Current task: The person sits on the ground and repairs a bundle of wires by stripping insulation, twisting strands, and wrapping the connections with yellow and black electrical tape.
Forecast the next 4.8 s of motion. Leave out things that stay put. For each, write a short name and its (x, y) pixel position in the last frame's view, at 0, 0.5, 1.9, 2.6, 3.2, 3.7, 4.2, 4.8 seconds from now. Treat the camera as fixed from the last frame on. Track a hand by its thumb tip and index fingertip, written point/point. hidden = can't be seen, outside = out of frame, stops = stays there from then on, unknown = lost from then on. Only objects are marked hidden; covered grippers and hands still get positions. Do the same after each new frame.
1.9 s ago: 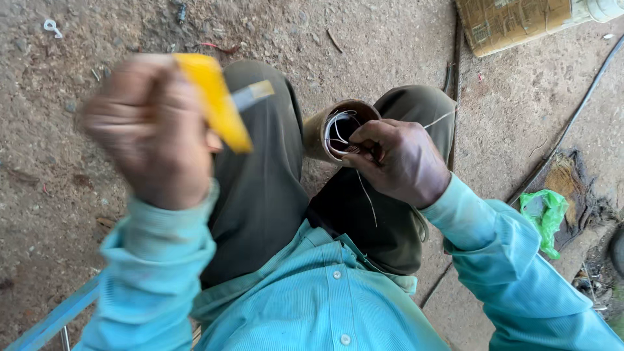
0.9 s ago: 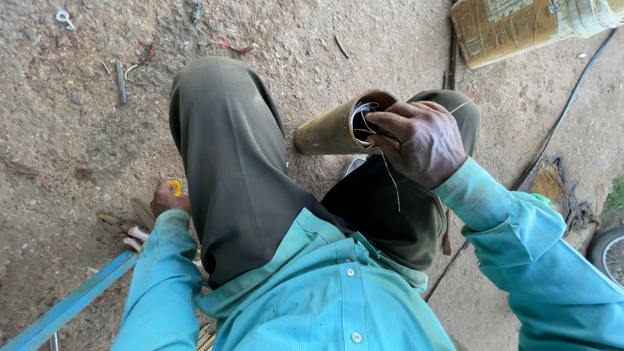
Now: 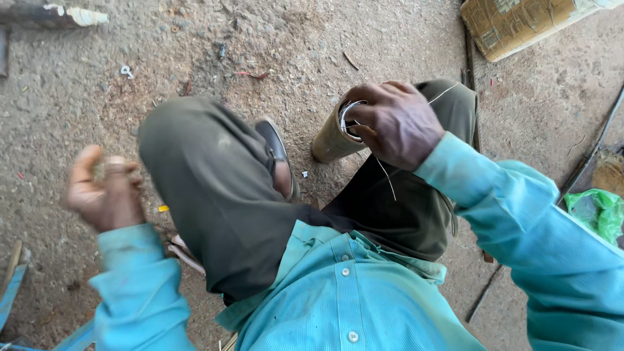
rusty cylindrical motor housing: (338, 135) (366, 96) (369, 92) (342, 91) (342, 91) (342, 91) (342, 91) (376, 108)
cable with red, yellow and blue wires: hidden (417, 158) (413, 144) (408, 142) (408, 135) (399, 147) (414, 132) (408, 149)
left hand: (118, 154)/(93, 140) (314, 125)/(317, 113) (359, 122)/(366, 109) (399, 114)/(397, 116) (405, 117)/(398, 108) (399, 69)/(399, 69) (433, 116)/(423, 107) (382, 87)/(387, 83)
right hand: (355, 129)/(349, 117) (418, 178)/(424, 153) (413, 146)/(403, 130) (413, 143)/(410, 139) (421, 138)/(418, 139) (406, 141)/(409, 142) (402, 142)/(402, 142) (424, 134)/(422, 137)

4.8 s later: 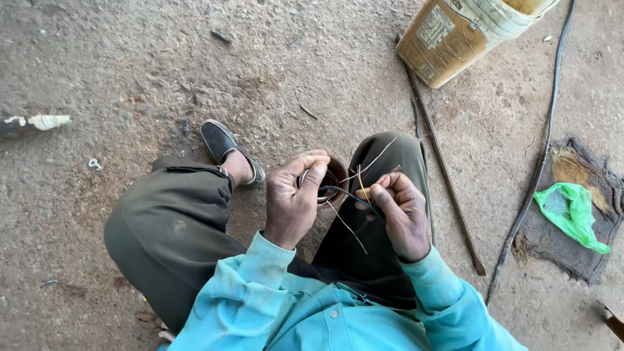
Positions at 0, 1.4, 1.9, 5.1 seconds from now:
rusty cylindrical motor housing: (327, 180) (321, 188) (316, 184) (312, 182)
left hand: (327, 161)/(332, 155) (316, 181)/(316, 179) (298, 163)/(300, 164) (144, 316)/(156, 259)
right hand: (379, 186)/(378, 188) (384, 176)/(378, 181) (406, 154)/(391, 163) (382, 201)/(398, 168)

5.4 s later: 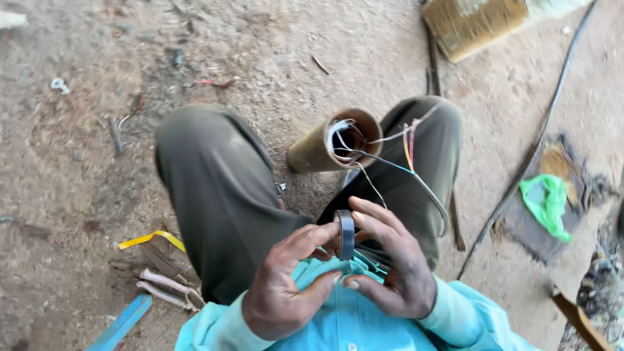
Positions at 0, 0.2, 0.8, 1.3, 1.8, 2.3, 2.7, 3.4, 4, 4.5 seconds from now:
black electrical tape roll: (344, 235) (355, 232) (352, 223) (357, 216) (384, 188) (389, 170) (397, 159) (396, 161) (399, 135) (376, 132)
cable with red, yellow and blue wires: (412, 173) (412, 173) (412, 173) (412, 173) (414, 178) (412, 151) (417, 155) (417, 151) (401, 147) (394, 150)
left hand: (333, 273)/(337, 223) (355, 259)/(358, 234) (366, 251)/(364, 223) (360, 239)/(361, 220) (378, 211)/(384, 189) (388, 183)/(393, 172) (398, 171)/(403, 161) (397, 174)/(402, 159) (405, 157)/(408, 120) (382, 131)/(373, 150)
right hand: (356, 277)/(362, 214) (364, 267)/(372, 211) (371, 231)/(379, 224) (382, 223)/(377, 227) (421, 182)/(407, 163) (417, 156)/(417, 153) (411, 159)/(410, 135) (411, 156)/(407, 146) (398, 151)/(390, 154) (388, 154)/(395, 149)

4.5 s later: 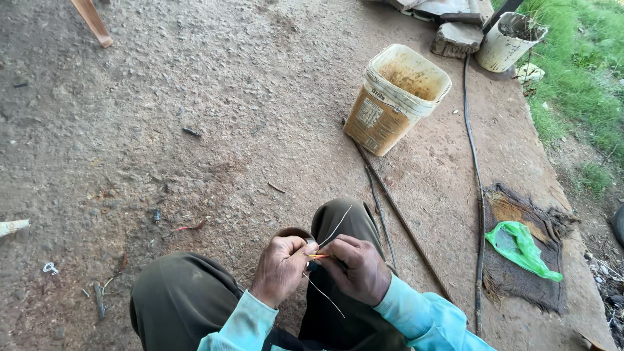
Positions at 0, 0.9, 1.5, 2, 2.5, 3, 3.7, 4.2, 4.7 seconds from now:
black electrical tape roll: (310, 244) (297, 238) (294, 239) (300, 264) (291, 239) (288, 243) (300, 269) (307, 256) (290, 234)
cable with red, yellow and blue wires: (320, 256) (313, 256) (318, 245) (311, 244) (305, 257) (310, 239) (314, 238) (312, 248) (326, 234)
left hand: (313, 242)/(314, 258) (309, 240)/(308, 256) (308, 259)/(304, 238) (294, 238)/(295, 254) (302, 237)/(302, 256) (298, 264)/(297, 248) (291, 252)/(295, 259) (303, 229)/(310, 246) (302, 258)/(299, 242)
right hand: (318, 261)/(322, 255) (313, 261)/(316, 255) (317, 256)/(314, 254) (308, 252)/(320, 251) (306, 261)/(309, 254) (308, 249)/(309, 251) (305, 247)/(311, 249) (310, 252)/(308, 246) (321, 239)/(311, 238)

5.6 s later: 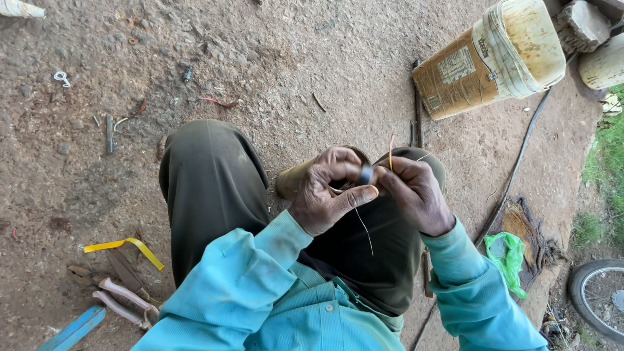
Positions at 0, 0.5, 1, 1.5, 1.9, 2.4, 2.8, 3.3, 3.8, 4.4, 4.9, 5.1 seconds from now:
black electrical tape roll: (366, 175) (359, 183) (361, 157) (359, 149) (352, 180) (356, 145) (351, 182) (352, 147) (349, 181) (343, 144) (348, 180) (348, 171)
cable with red, yellow and blue wires: (391, 170) (381, 177) (389, 172) (385, 174) (380, 165) (381, 172) (382, 164) (381, 172) (370, 172) (374, 166) (370, 166) (380, 162)
left hand: (373, 198)/(370, 183) (368, 154)/(361, 165) (375, 181)/(363, 157) (373, 162)/(365, 153) (347, 141)/(352, 147) (368, 159)/(364, 155) (343, 141)/(345, 144) (368, 159)/(363, 152) (360, 153)/(363, 155) (359, 163)/(353, 153) (336, 141)/(339, 147) (353, 181)/(354, 168)
right hand: (377, 171)/(372, 177) (369, 178)/(371, 172) (379, 173)/(370, 171) (368, 180)/(373, 180) (367, 171)/(372, 169) (368, 176)/(371, 174) (366, 168)/(370, 167) (367, 181)/(365, 180) (355, 171)/(360, 162) (358, 177)/(351, 172) (358, 168)/(363, 167) (360, 161)/(358, 166)

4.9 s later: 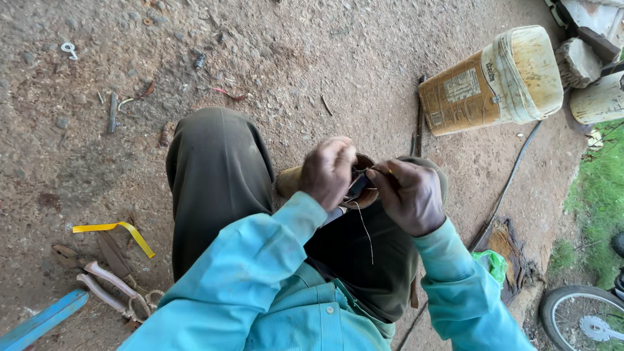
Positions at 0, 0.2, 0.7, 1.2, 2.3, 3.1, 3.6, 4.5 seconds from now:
black electrical tape roll: (358, 185) (362, 176) (358, 185) (359, 173) (363, 176) (358, 150) (355, 184) (364, 182)
cable with red, yellow and blue wires: (384, 174) (394, 171) (389, 187) (391, 165) (392, 170) (378, 180) (375, 178) (385, 168)
left hand: (351, 146)/(352, 152) (366, 186)/(368, 174) (375, 161)/(370, 170) (366, 182)/(363, 169) (367, 188)/(363, 182) (373, 162)/(371, 158) (373, 158)/(378, 157) (367, 197)/(354, 182)
right hand: (372, 174)/(376, 174) (375, 167)/(371, 173) (369, 180)/(374, 179) (373, 164)/(367, 169) (374, 169)/(369, 173) (365, 176)/(371, 174) (364, 174)/(369, 162) (374, 166)/(372, 170)

